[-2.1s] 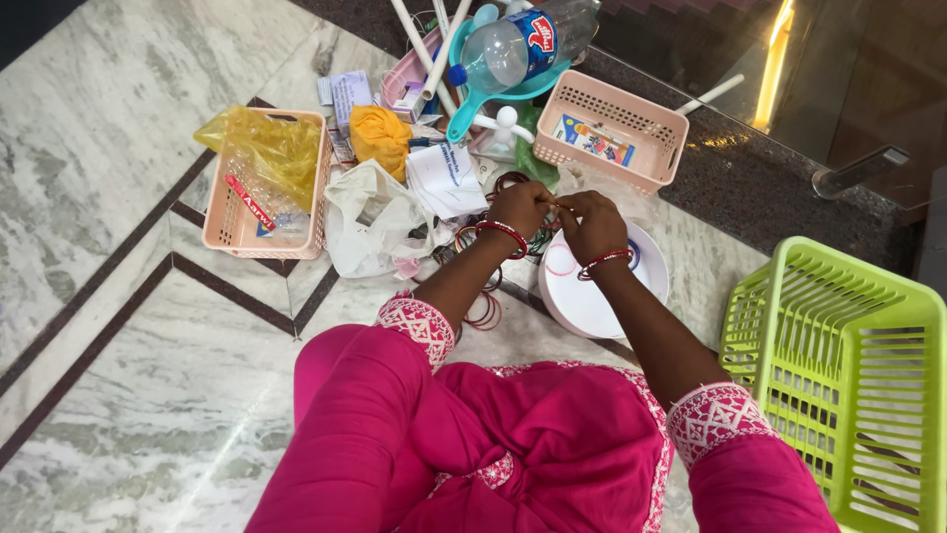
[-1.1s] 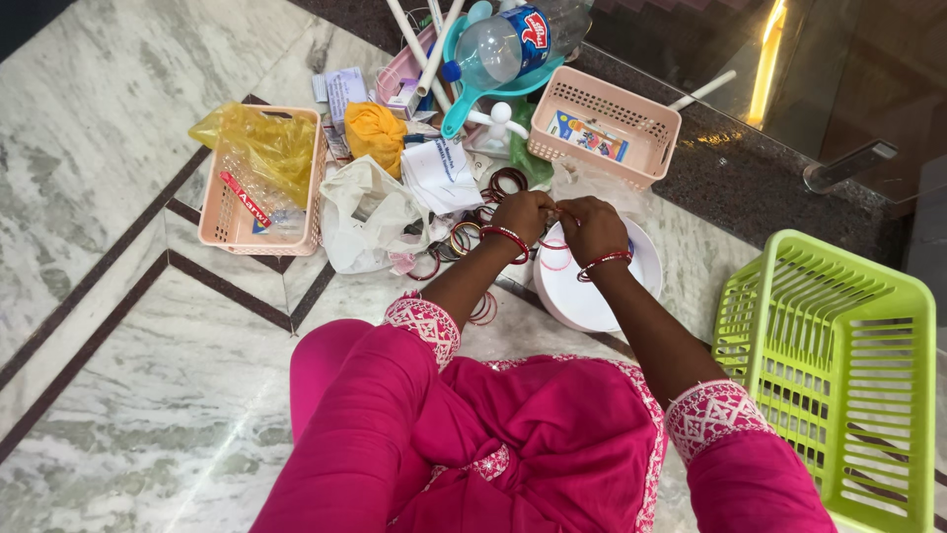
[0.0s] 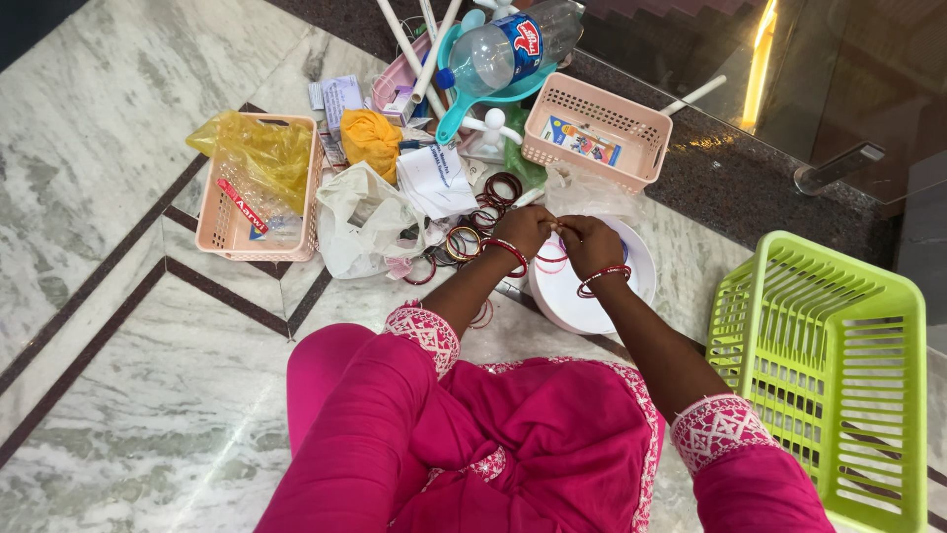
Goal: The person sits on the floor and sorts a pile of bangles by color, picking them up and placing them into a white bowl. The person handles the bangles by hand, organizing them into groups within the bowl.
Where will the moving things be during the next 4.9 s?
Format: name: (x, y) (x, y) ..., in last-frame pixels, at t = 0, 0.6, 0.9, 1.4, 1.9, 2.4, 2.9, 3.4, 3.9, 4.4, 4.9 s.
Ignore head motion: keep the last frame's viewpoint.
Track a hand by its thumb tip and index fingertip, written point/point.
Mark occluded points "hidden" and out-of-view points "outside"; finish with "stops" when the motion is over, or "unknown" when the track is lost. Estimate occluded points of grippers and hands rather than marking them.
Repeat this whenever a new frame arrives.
thin pinkish-red bangle: (553, 241) (554, 239) (551, 240) (551, 247) (561, 246) (566, 259) (554, 259) stops
left hand: (554, 227)/(553, 225) (548, 223)/(548, 220) (553, 226)/(552, 222) (550, 229)/(550, 226) (556, 227)/(555, 224) (559, 239)/(556, 236) (558, 266)/(554, 266) (559, 277)/(555, 275) (557, 283)/(554, 275) (561, 274)/(564, 253) (480, 240)/(481, 232)
right hand: (560, 230)/(562, 224) (566, 229)/(566, 223) (560, 230)/(559, 224) (563, 232)/(563, 229) (579, 236)/(579, 230) (582, 250)/(586, 254) (573, 257)/(575, 260) (570, 260)/(573, 262) (568, 261)/(571, 266) (568, 264)/(568, 268) (560, 250)/(561, 248)

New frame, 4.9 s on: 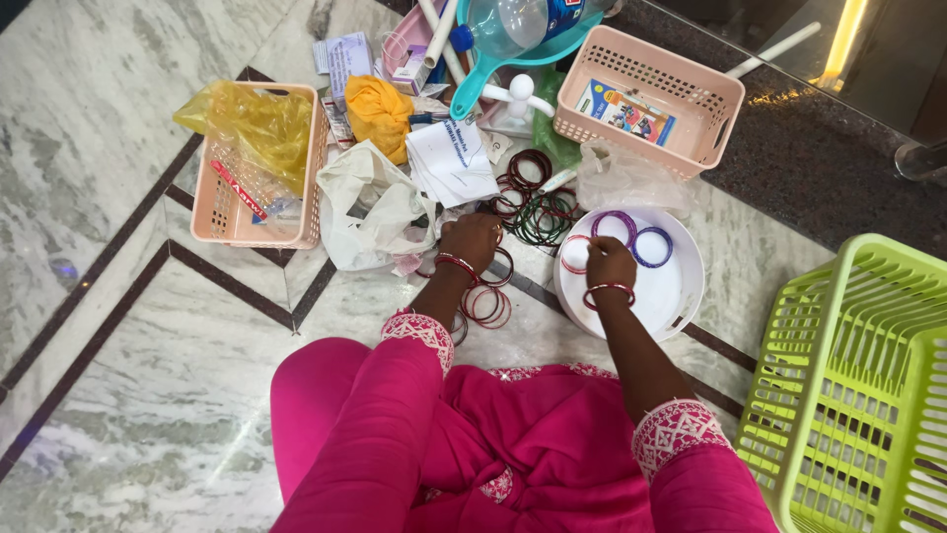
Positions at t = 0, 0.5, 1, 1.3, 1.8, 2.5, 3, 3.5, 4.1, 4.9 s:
thin red bangle: hidden hidden hidden hidden (507, 240) (522, 258) (532, 256) (541, 253) stops
left hand: (496, 233)/(498, 223) (476, 246)/(479, 245) (505, 227)/(507, 228) (500, 232)/(503, 233) (504, 231)/(506, 231) (515, 237)/(523, 243) (530, 236)/(537, 238) (540, 231)/(548, 232) (546, 229)/(551, 229) (554, 232)/(559, 237)
right hand: (591, 246)/(593, 243) (505, 287)/(504, 272) (547, 216)/(550, 206) (542, 213)/(542, 205) (522, 242)/(522, 235) (526, 279)/(528, 265) (531, 279)/(535, 270) (536, 276)/(541, 266) stops

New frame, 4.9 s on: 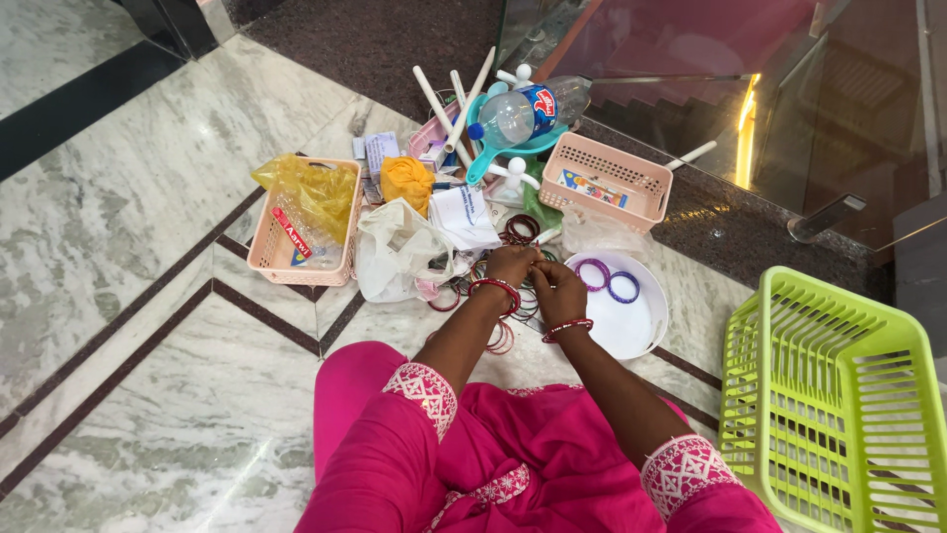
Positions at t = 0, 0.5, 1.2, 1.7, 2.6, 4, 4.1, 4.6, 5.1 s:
thin red bangle: (531, 266) (534, 269) (532, 271) (529, 273) (537, 258) (551, 229) (550, 230) (548, 235) (546, 238)
left hand: (537, 252)/(540, 259) (539, 256)/(543, 261) (536, 255)/(540, 261) (534, 256)/(537, 262) (535, 256)/(537, 250) (543, 230)/(545, 225) (538, 229)/(540, 224) (538, 233)/(542, 229) (542, 234)/(541, 233)
right hand: (531, 271)/(532, 268) (531, 275)/(533, 271) (529, 284)/(532, 278) (524, 288)/(527, 283) (550, 263)/(550, 251) (552, 231)/(553, 227) (551, 233)/(553, 228) (552, 238)/(552, 233) (549, 239)/(550, 235)

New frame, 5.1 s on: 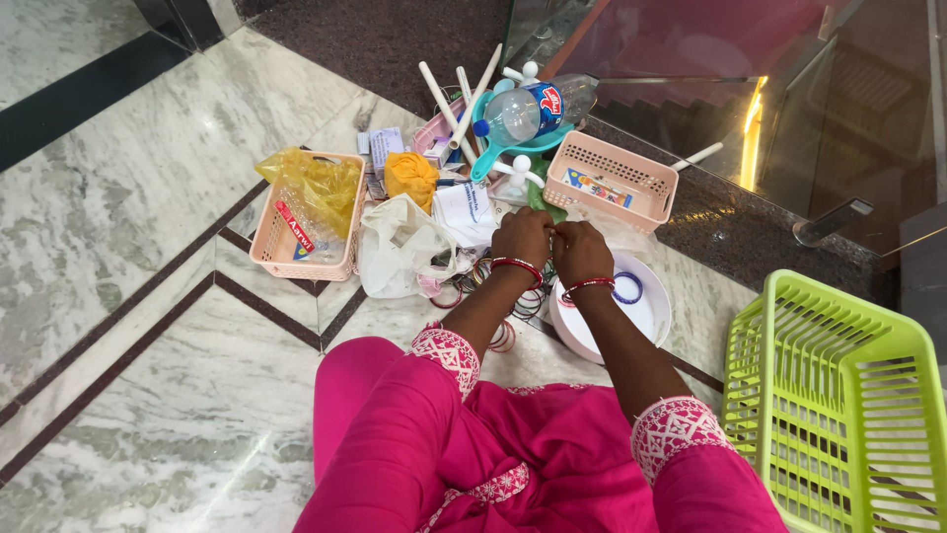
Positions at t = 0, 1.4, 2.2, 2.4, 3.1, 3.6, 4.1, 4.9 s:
thin red bangle: (553, 234) (550, 237) (547, 236) (549, 237) (541, 235) (540, 236) (540, 242) (585, 276)
left hand: (549, 230)/(548, 229) (545, 226)/(546, 223) (540, 231)/(542, 228) (541, 235)/(544, 230) (532, 229)/(533, 225) (530, 227)/(532, 226) (536, 232)/(540, 230) (588, 307)/(574, 270)
right hand: (556, 236)/(557, 232) (556, 240)/(559, 234) (554, 241)/(557, 237) (550, 241)/(553, 236) (550, 242)/(553, 236) (549, 239)/(552, 234) (546, 247)/(549, 240) (596, 282)/(599, 284)

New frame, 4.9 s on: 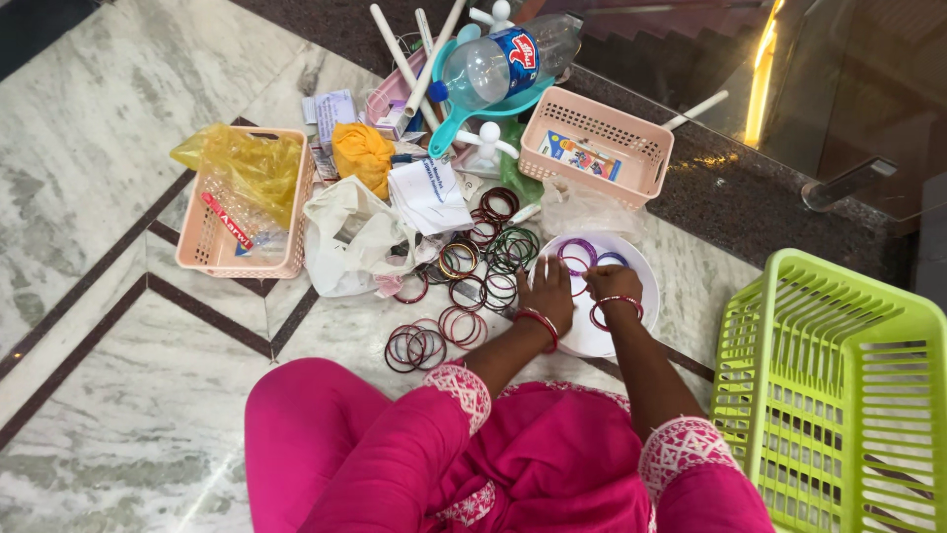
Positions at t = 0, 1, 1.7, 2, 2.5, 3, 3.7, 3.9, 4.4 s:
thin red bangle: (571, 266) (552, 277) (552, 273) (552, 273) (552, 273) (552, 273) hidden hidden hidden
thin dark maroon bangle: hidden hidden hidden hidden (485, 269) (486, 263) (493, 252) (503, 247) (502, 250)
left hand: (573, 305)/(559, 263) (577, 330)/(560, 305) (474, 261)/(476, 260) (460, 266)/(462, 267) (487, 266)/(485, 263) (481, 264)/(478, 265) (488, 243)/(486, 249) (503, 235)/(499, 239) (498, 241)/(500, 252)
right hand: (584, 274)/(587, 275) (569, 281)/(568, 286) (517, 248)/(517, 247) (493, 266)/(492, 267) (496, 263)/(491, 266) (512, 258)/(512, 262) (507, 263)/(509, 259) (508, 266)/(510, 264) (504, 279)/(506, 269)

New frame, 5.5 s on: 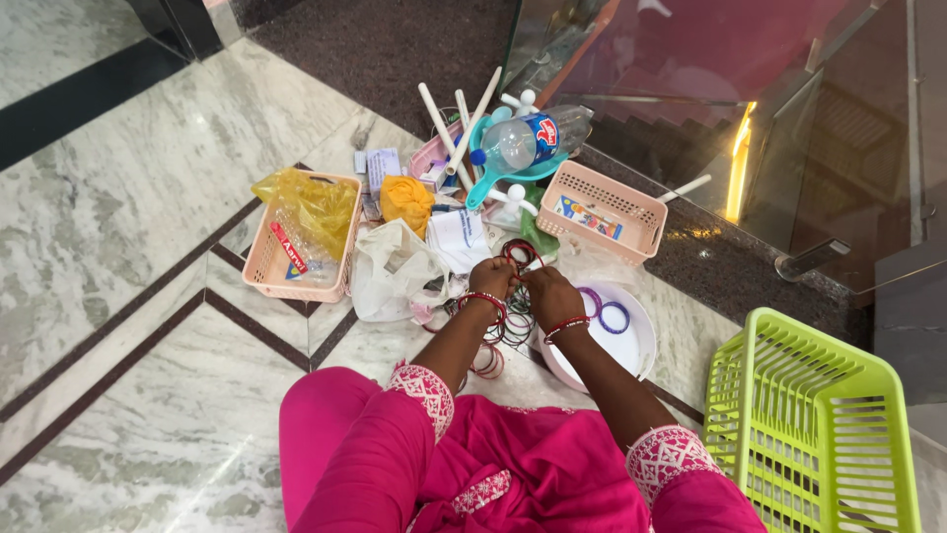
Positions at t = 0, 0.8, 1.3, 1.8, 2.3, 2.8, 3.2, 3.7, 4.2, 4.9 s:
left hand: (511, 265)/(514, 270) (510, 270)/(510, 268) (512, 268)/(511, 268) (505, 256)/(508, 262) (503, 263)/(506, 260) (504, 264)/(505, 259) (505, 267)/(506, 263) (505, 268)/(508, 266) (509, 273)/(515, 271) (515, 284)/(517, 288)
right hand: (530, 283)/(524, 278) (517, 286)/(519, 281) (520, 290)/(519, 281) (519, 293)/(516, 287) (516, 305)/(516, 294) (514, 304)/(515, 297) (509, 302)/(508, 296) (507, 304)/(506, 298) (530, 284)/(532, 278) (528, 287)/(528, 282)

